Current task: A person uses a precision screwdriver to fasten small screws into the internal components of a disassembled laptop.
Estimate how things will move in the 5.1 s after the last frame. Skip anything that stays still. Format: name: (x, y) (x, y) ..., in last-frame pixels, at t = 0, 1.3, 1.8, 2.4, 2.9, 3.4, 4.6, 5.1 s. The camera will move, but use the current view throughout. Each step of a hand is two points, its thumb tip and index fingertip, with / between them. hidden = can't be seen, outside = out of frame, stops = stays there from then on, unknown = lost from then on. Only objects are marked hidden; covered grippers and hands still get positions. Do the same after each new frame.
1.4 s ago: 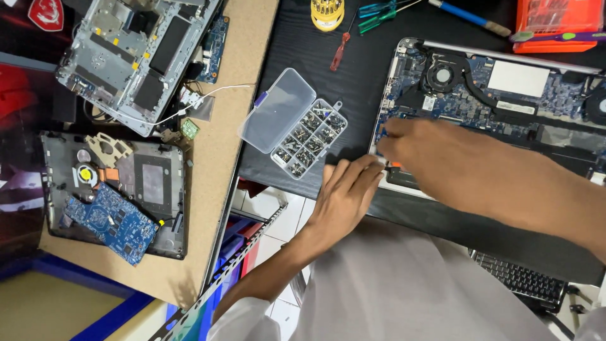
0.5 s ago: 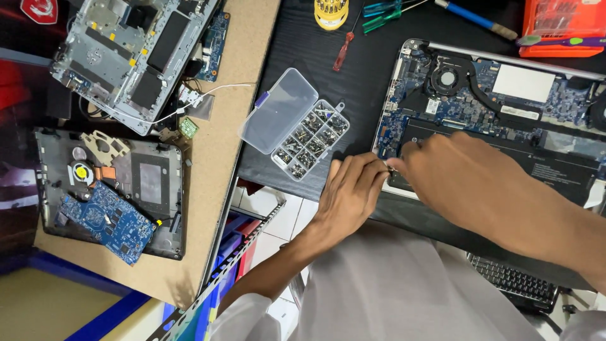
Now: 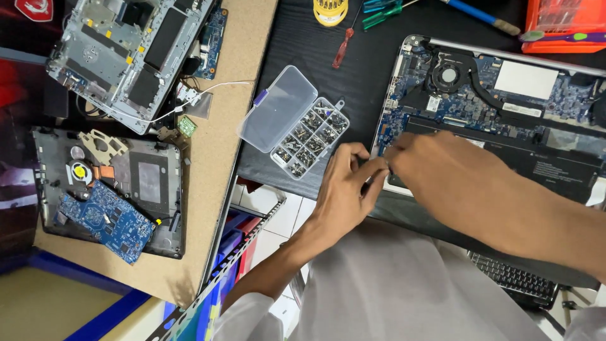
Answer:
orange and black precision screwdriver: hidden (398, 158) (402, 161) (401, 164) (401, 163) (398, 159) (459, 167) (589, 188)
left hand: (383, 172)/(383, 165) (385, 171)/(385, 165) (383, 172)/(383, 166) (385, 171)/(384, 165) (383, 171)/(385, 165) (385, 171)/(385, 166) (388, 172)/(388, 162) (397, 185)/(374, 138)
right hand: (433, 173)/(418, 190) (402, 178)/(407, 158) (423, 164)/(415, 179) (420, 166)/(411, 180) (407, 191)/(408, 164) (404, 167)/(418, 163) (455, 180)/(440, 165) (576, 201)/outside

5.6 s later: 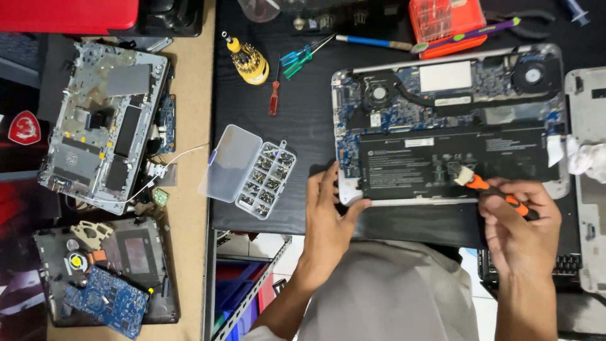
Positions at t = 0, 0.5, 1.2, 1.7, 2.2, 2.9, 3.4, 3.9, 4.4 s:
orange and black precision screwdriver: (496, 193) (434, 175) (418, 163) (423, 167) (425, 173) (422, 176) (425, 179) (424, 186) (419, 183)
left hand: (367, 200)/(335, 163) (378, 200)/(346, 161) (373, 196)/(362, 178) (370, 194)/(367, 185) (369, 192)/(366, 188) (372, 197)/(364, 189) stops
right hand: (486, 202)/(503, 193) (431, 176)/(439, 170) (420, 163)/(427, 159) (427, 167)/(431, 161) (430, 174)/(433, 165) (426, 174)/(431, 168) (433, 177)/(429, 173) (434, 185)/(433, 177) (424, 181)/(423, 177)

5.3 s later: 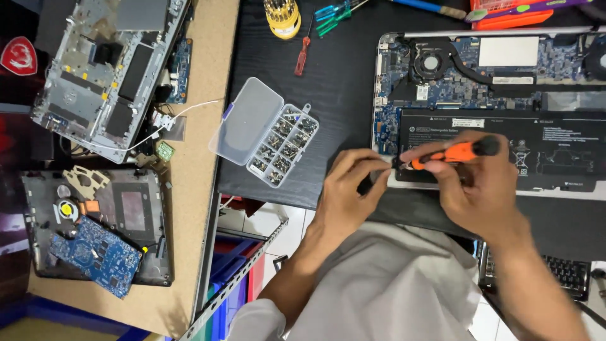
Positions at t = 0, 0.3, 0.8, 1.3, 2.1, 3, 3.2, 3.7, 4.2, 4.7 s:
orange and black precision screwdriver: (449, 154) (426, 142) (424, 139) (413, 145) (409, 139) (400, 154) (398, 158) hidden hidden hidden
right hand: (432, 157)/(453, 152) (411, 152)/(423, 139) (406, 152)/(422, 139) (398, 163)/(414, 143) (394, 164)/(409, 126) (404, 165)/(430, 167) (441, 159)/(436, 173) (434, 162)/(412, 165) (437, 167)/(407, 157) (432, 157)/(430, 179)

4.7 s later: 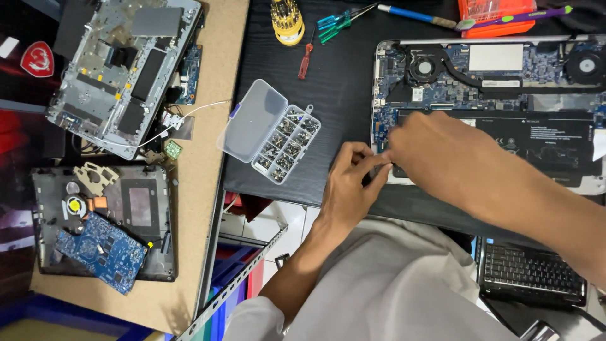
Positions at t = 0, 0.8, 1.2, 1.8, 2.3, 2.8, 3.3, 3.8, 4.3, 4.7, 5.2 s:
orange and black precision screwdriver: hidden hidden (397, 152) (397, 155) (396, 157) (396, 157) (396, 157) (400, 154) (406, 155) (452, 156) (501, 156)
left hand: (387, 167)/(389, 154) (388, 166)/(388, 160) (388, 166)/(388, 161) (387, 167)/(387, 161) (388, 167)/(388, 162) (389, 167)/(388, 159) (389, 165)/(388, 160) (390, 163)/(389, 153) (387, 159)/(388, 151) (382, 159)/(384, 161) (347, 124)/(350, 147)
right hand: (428, 151)/(427, 172) (432, 159)/(397, 163) (437, 154)/(410, 160) (436, 147)/(436, 172) (399, 142)/(432, 164) (421, 150)/(415, 162) (423, 169)/(398, 159) (402, 157)/(414, 139) (422, 159)/(412, 159) (449, 160)/(437, 143) (486, 164)/(501, 140)

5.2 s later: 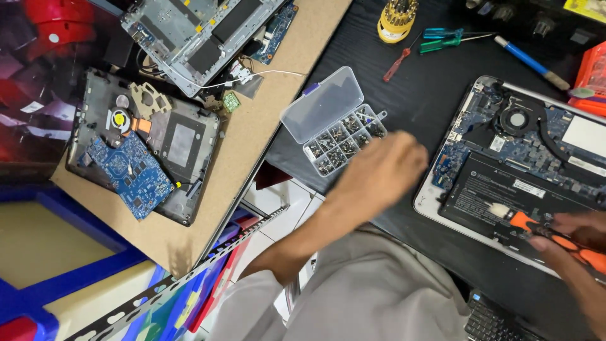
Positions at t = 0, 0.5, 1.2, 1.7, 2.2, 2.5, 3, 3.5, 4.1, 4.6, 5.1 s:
orange and black precision screwdriver: (551, 237) (497, 222) (456, 202) (456, 202) (501, 221) (548, 253) outside outside outside stops
clear plastic screw organizer box with hinged lid: (334, 123) (334, 123) (332, 124) (361, 139) (384, 147) (412, 145) (570, 186) (577, 194) stops
left hand: (420, 148)/(409, 170) (373, 130)/(376, 124) (306, 152)/(321, 151) (334, 173)/(344, 174) (346, 141)/(349, 151) (370, 129)/(375, 146) (540, 149)/(521, 162) (605, 207)/(550, 198) (566, 208)/(514, 212) (558, 208)/(519, 207) (559, 210)/(515, 211)
right hand: (533, 238)/(557, 220) (488, 226)/(504, 207) (450, 196)/(471, 191) (452, 195)/(473, 195) (508, 221)/(526, 221) (565, 259)/(572, 251) outside outside outside outside outside

